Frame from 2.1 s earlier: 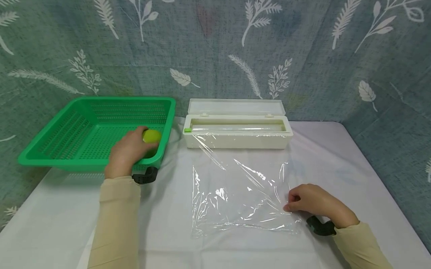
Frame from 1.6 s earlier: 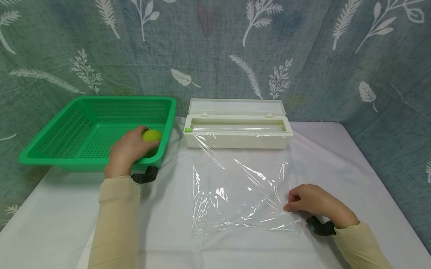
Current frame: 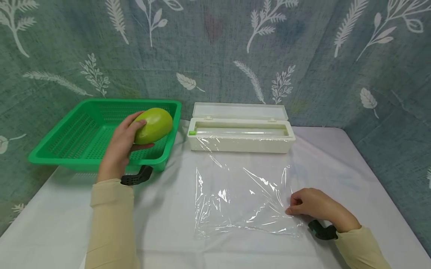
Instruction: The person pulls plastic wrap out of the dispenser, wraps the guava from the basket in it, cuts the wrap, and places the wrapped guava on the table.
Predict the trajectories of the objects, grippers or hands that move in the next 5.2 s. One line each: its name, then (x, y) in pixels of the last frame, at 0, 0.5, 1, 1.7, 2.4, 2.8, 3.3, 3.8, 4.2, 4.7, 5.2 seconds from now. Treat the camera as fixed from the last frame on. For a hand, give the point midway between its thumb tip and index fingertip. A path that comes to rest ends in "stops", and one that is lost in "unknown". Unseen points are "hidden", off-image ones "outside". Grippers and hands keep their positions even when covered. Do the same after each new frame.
green guava: (152, 126) (167, 122) (208, 134) (250, 168) (251, 177) (250, 175) (251, 171) stops
clear plastic wrap sheet: (244, 190) (245, 190) (245, 190) (245, 190) (247, 191) (247, 190) (247, 188) (251, 187) (250, 186) (250, 186) (248, 181)
left hand: (139, 116) (154, 111) (195, 123) (243, 158) (246, 168) (243, 165) (243, 159) (245, 162) stops
right hand: (282, 211) (283, 211) (282, 211) (284, 210) (285, 209) (281, 211) (283, 221) (289, 207) (293, 222) (289, 219) (287, 194)

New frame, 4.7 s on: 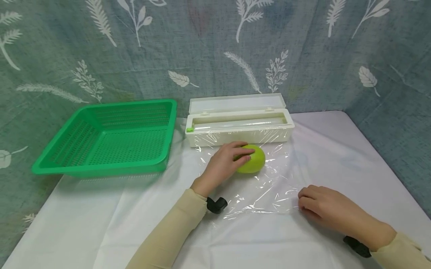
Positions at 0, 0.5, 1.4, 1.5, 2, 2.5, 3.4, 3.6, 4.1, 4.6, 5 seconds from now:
clear plastic wrap sheet: (249, 179) (246, 174) (235, 167) (234, 167) (238, 161) stops
left hand: (244, 154) (243, 156) (242, 157) (241, 157) (239, 156) (238, 156) (231, 149) stops
right hand: (291, 209) (286, 183) (257, 148) (252, 145) (240, 130) (236, 133) (231, 141) (229, 141) (228, 141) (228, 141) (225, 143)

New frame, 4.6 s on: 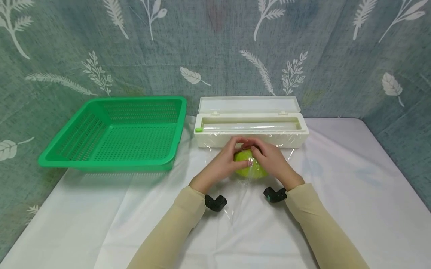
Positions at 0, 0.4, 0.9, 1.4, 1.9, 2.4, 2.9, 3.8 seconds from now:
clear plastic wrap sheet: (249, 164) (249, 164) (249, 165) (249, 164) (249, 165) (251, 165) (246, 161) (242, 158)
left hand: (242, 151) (240, 151) (240, 154) (233, 170) (238, 195) (228, 195) (210, 166) (197, 152)

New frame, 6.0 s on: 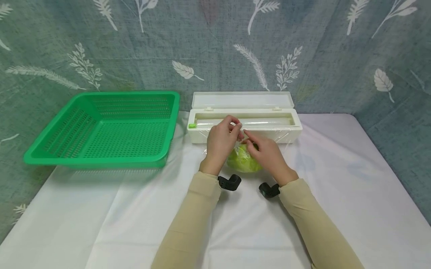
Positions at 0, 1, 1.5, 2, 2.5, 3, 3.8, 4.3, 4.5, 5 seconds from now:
left hand: (232, 125) (237, 132) (234, 133) (230, 140) (229, 140) (240, 144) stops
right hand: (238, 136) (239, 137) (239, 136) (241, 140) (238, 138) (239, 139) (234, 144) (235, 153) (235, 149) (235, 143)

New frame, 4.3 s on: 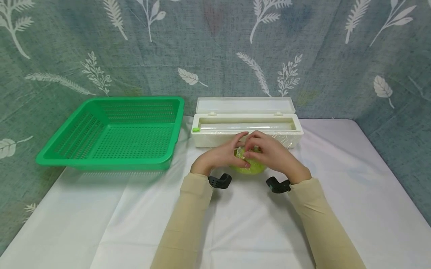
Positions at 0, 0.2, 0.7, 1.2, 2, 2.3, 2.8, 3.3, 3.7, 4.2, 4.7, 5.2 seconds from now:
clear plastic wrap sheet: (247, 155) (248, 155) (248, 153) (249, 153) (248, 154) (249, 153) (247, 153) (248, 153) (249, 152) (247, 152) (252, 150) (254, 150)
right hand: (237, 156) (238, 151) (237, 146) (239, 143) (240, 144) (240, 142) (239, 142) (238, 152) (237, 154) (235, 156) (249, 147) (264, 147)

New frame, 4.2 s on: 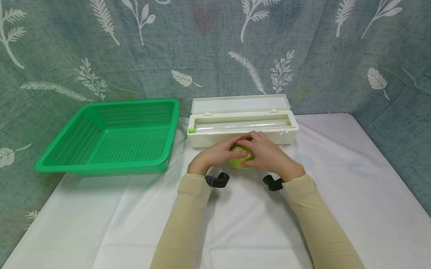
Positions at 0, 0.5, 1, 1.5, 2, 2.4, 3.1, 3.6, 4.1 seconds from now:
clear plastic wrap sheet: (242, 150) (247, 148) stops
right hand: (230, 155) (244, 145) (259, 145) (258, 152) (255, 146) (252, 144) (246, 142) (249, 140) (247, 137)

